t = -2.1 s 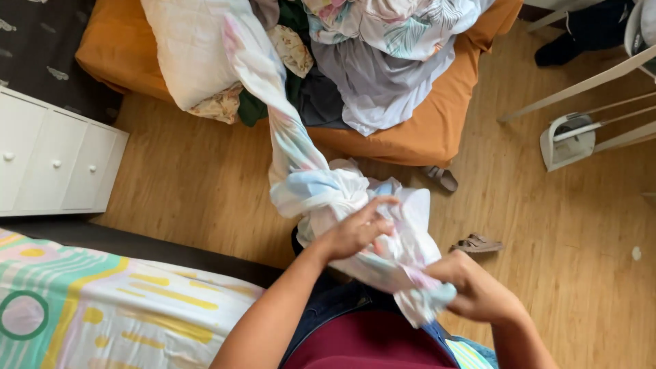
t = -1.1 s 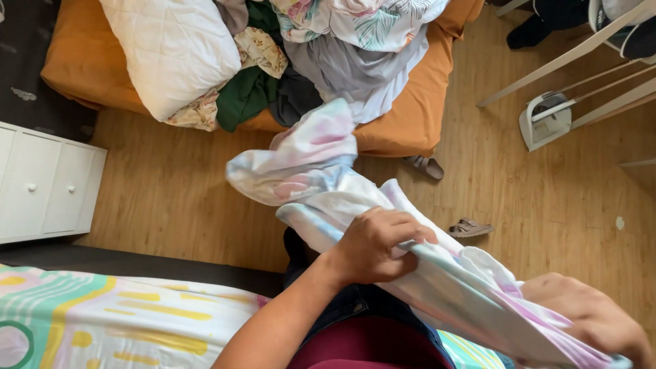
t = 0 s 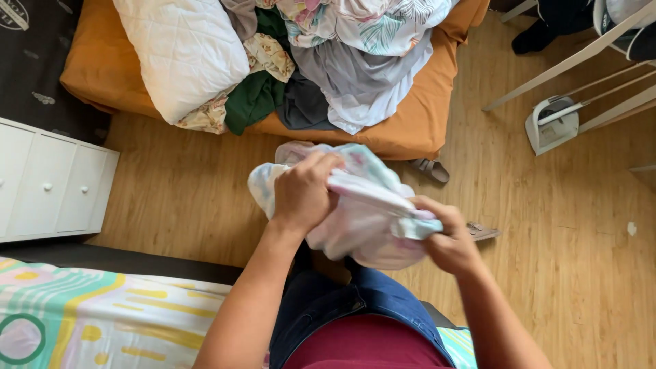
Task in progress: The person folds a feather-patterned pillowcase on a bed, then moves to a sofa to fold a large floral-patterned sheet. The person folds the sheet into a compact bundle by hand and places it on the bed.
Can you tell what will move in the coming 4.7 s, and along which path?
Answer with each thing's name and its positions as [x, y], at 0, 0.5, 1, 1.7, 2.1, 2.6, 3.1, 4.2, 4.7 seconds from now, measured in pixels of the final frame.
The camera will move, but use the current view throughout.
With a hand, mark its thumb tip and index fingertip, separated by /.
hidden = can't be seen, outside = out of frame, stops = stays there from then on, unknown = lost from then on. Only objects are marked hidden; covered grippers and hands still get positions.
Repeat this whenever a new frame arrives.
white sheet with pastel pink and blue floral print: [354, 205] [425, 203] [358, 201] [392, 182] [405, 156] [392, 139] [370, 145] [384, 150] [362, 153]
left hand: [342, 179]/[346, 170] [246, 189]/[247, 187] [349, 191]/[357, 170] [297, 145]/[303, 124] [324, 109]/[320, 95] [347, 78]/[345, 86] [335, 107]/[319, 68] [392, 109]/[393, 88] [288, 72]/[281, 75]
right hand: [411, 234]/[397, 215] [582, 206]/[593, 197] [388, 221]/[382, 198] [466, 155]/[461, 143] [461, 131]/[459, 113] [402, 144]/[391, 126] [424, 120]/[407, 107] [396, 145]/[391, 126] [434, 167]/[422, 139]

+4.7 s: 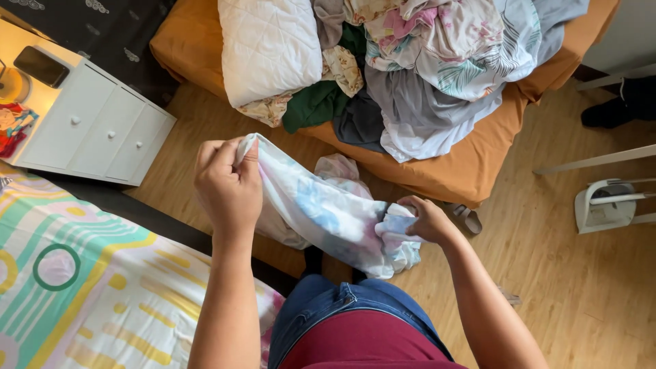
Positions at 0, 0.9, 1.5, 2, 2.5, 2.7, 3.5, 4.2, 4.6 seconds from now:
white sheet with pastel pink and blue floral print: [328, 213] [331, 197] [335, 205] [332, 208] [300, 198] [343, 176] [323, 165] [331, 188] [328, 202]
left hand: [253, 141]/[247, 141] [362, 242]/[357, 235] [364, 282]/[363, 273] [271, 208]/[280, 204] [167, 181]/[176, 179] [176, 160]/[182, 157] [248, 124]/[255, 127] [350, 238]/[349, 226] [138, 186]/[136, 184]
right hand: [406, 232]/[399, 202] [389, 256]/[380, 239] [372, 268]/[369, 264] [357, 249]/[352, 249] [385, 192]/[380, 184] [496, 106]/[499, 108] [351, 198]/[344, 163] [396, 243]/[382, 226] [497, 234]/[500, 224]

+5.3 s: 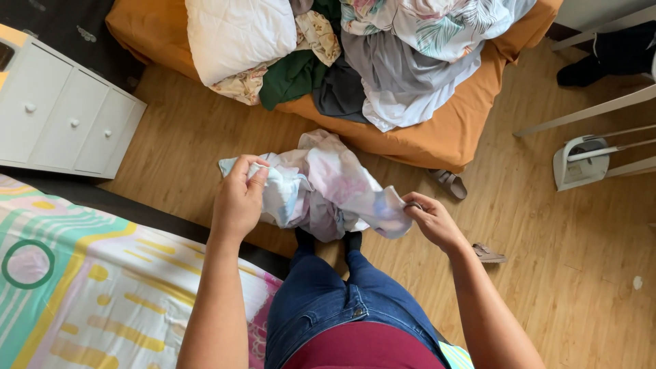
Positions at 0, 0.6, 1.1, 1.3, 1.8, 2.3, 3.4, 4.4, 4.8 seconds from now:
white sheet with pastel pink and blue floral print: [318, 187] [306, 192] [330, 184] [329, 168] [308, 154] [280, 131] [290, 121] [152, 106] [133, 32]
left hand: [266, 170]/[265, 167] [345, 269]/[350, 236] [403, 292]/[402, 286] [399, 270]/[393, 268] [265, 206]/[239, 223] [218, 107]/[216, 84] [166, 130]/[147, 126] outside outside
right hand: [408, 209]/[400, 204] [355, 261]/[349, 256] [365, 241]/[346, 226] [363, 211]/[350, 200] [353, 154]/[354, 150] [289, 96]/[292, 95] [292, 78]/[282, 76] [245, 70]/[261, 66] outside

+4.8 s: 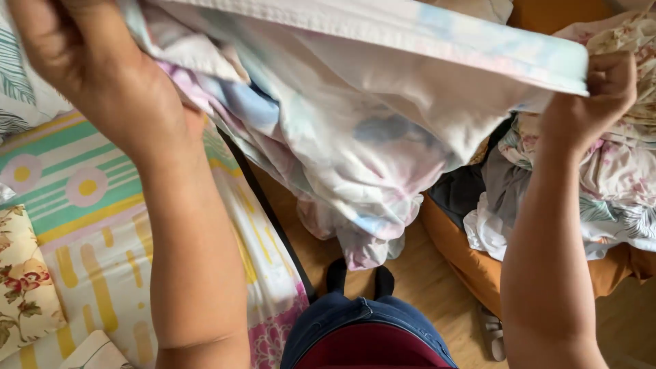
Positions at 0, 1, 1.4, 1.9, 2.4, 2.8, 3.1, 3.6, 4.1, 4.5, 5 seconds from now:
white sheet with pastel pink and blue floral print: [354, 128] [369, 204] [358, 193] [369, 197] [351, 210] [344, 213] [356, 187] [355, 195] [377, 203] [361, 205] [343, 193]
left hand: outside/[119, 20] [335, 192]/[341, 192] [397, 233]/[389, 230] [403, 244]/[381, 242] [312, 224]/[301, 233] [308, 239]/[289, 241] [285, 165]/[269, 188] [377, 229]/[364, 194] [391, 242]/[381, 241] [290, 174]/[298, 162] [214, 134]/[216, 135]
right hand: [557, 63]/[557, 75] [424, 234]/[433, 232] [387, 203]/[384, 161] [403, 246]/[398, 231] [426, 179]/[422, 192] [378, 230]/[368, 229] [518, 83]/[513, 89] [388, 214]/[386, 211] [433, 243]/[439, 233] [444, 238]/[439, 232] [458, 167]/[439, 177]

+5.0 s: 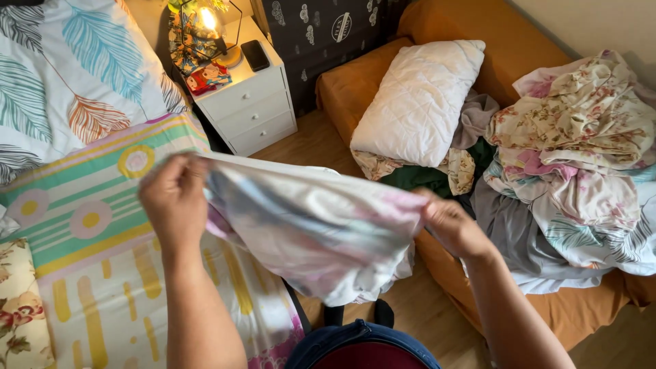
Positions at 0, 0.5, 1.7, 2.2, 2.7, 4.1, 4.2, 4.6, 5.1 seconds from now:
white sheet with pastel pink and blue floral print: [318, 228] [351, 256] [352, 228] [338, 234] [327, 224] [330, 221] [338, 229] [378, 249] [390, 278]
left hand: [202, 161]/[204, 161] [368, 243]/[370, 227] [247, 199]/[232, 191] [293, 226]/[289, 221] [324, 256]/[328, 249] [370, 298]/[372, 292] [402, 308]/[408, 306] [503, 317]/[497, 326] outside
right hand: [431, 215]/[414, 222] [377, 234]/[368, 222] [477, 211]/[479, 214] [380, 257]/[379, 241] [352, 257]/[340, 249] [331, 261]/[323, 266] [329, 261]/[320, 264] [338, 274]/[326, 279] [358, 245]/[350, 243]

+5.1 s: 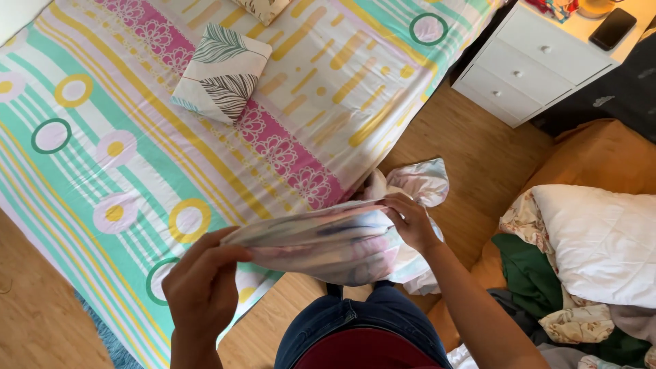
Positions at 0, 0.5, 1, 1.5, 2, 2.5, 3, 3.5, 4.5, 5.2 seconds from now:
white sheet with pastel pink and blue floral print: [354, 236] [342, 217] [381, 182] [485, 106] [398, 158] [383, 156] [375, 166] [365, 157] [371, 160] [370, 159]
left hand: [233, 254]/[243, 254] [226, 164]/[228, 142] [339, 93]/[346, 85] [406, 38]/[415, 20] [297, 110]/[304, 115] [328, 191]/[330, 186] [307, 124]/[317, 121] [310, 122]/[324, 113] [350, 120]/[363, 113] [360, 88]/[372, 82]
right hand: [382, 211]/[381, 203] [410, 216]/[413, 207] [508, 176]/[495, 180] outside/[635, 252] [386, 211]/[392, 211] [340, 202]/[347, 191] [387, 239]/[406, 227] [367, 198]/[385, 188] [403, 196]/[427, 198] [406, 203]/[424, 204]

